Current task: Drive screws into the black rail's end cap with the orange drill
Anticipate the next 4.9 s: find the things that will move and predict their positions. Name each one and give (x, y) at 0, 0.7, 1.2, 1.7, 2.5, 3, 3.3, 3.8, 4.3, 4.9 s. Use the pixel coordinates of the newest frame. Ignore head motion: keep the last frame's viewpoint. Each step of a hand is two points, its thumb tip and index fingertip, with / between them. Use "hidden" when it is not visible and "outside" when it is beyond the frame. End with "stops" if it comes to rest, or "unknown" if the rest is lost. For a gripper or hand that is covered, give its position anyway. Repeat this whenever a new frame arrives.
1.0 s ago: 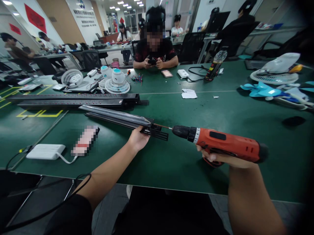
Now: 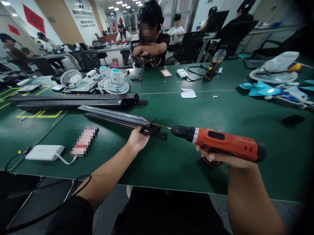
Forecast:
right hand: (205, 155)/(199, 150) (205, 155)/(199, 150) (206, 154)/(198, 150) (205, 154)/(198, 149) (205, 155)/(198, 149) (205, 156)/(199, 151) (205, 156)/(201, 152) (206, 157)/(200, 151) (206, 157)/(198, 150) (213, 156)/(200, 145)

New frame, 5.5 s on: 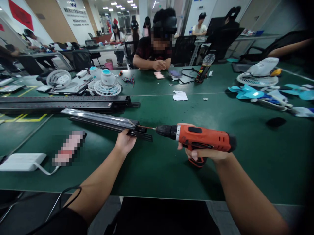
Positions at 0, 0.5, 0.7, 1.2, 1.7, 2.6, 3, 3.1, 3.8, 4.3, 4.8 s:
orange cordless drill: (197, 137) (199, 140) (201, 141) (201, 140) (202, 139) (204, 142) stops
right hand: (189, 154)/(178, 127) (190, 155)/(183, 146) (189, 153)/(181, 144) (189, 153)/(190, 152) (189, 151)/(190, 152) (198, 158)/(183, 147) (191, 155)/(181, 144) (190, 154)/(181, 146) (188, 153)/(185, 149) (188, 153)/(185, 149) (189, 155)/(187, 151)

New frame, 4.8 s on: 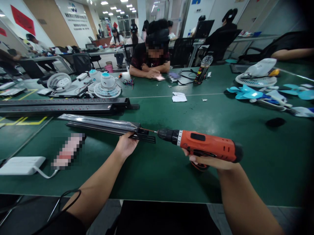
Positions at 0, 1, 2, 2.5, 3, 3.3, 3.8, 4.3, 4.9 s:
orange cordless drill: (201, 144) (201, 144) (200, 155) (202, 156) (224, 147) (215, 142) (205, 144) (202, 145) (200, 144)
right hand: (188, 157)/(186, 153) (189, 158)/(186, 153) (187, 164)/(179, 139) (195, 162)/(183, 139) (203, 159)/(198, 149) (214, 156)/(197, 143) (197, 153)/(189, 148) (195, 153)/(187, 147) (194, 148)/(187, 151)

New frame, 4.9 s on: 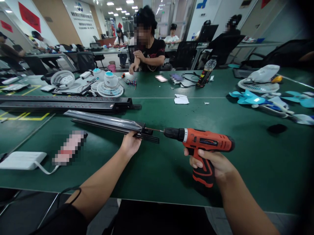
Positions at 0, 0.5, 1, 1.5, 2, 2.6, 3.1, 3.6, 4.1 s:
orange cordless drill: (202, 146) (199, 145) (199, 145) (197, 148) (196, 153) (197, 154) (200, 152) (200, 153) (200, 155)
right hand: (196, 150)/(189, 152) (195, 149)/(186, 150) (195, 148)/(186, 150) (196, 145)/(184, 152) (190, 147)/(178, 152) (190, 148)/(181, 157) (191, 146)/(183, 156) (190, 147)/(182, 157) (191, 153)/(179, 155)

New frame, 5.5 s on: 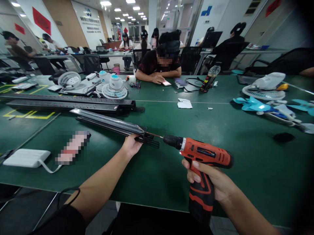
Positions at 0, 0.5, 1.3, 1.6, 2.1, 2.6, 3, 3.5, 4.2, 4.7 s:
orange cordless drill: (201, 162) (203, 162) (201, 165) (201, 165) (206, 157) (205, 157) (205, 158) (205, 156) (205, 150) (206, 152)
right hand: (191, 161)/(186, 167) (196, 164)/(186, 165) (191, 165)/(185, 170) (192, 165)/(183, 169) (192, 164)/(186, 161) (191, 167)/(192, 168) (191, 167)/(192, 168) (192, 165)/(187, 150) (193, 160)/(189, 159) (194, 162)/(195, 163)

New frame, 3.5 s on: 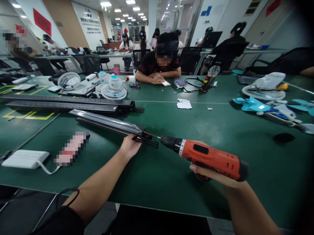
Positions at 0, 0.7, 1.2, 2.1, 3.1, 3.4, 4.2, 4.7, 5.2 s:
orange cordless drill: (203, 157) (203, 151) (204, 153) (210, 157) (210, 159) (209, 157) stops
right hand: (191, 166)/(185, 151) (192, 162)/(188, 160) (192, 163)/(194, 164) (194, 166)/(189, 162) (194, 170)/(187, 163) (194, 169)/(189, 164) stops

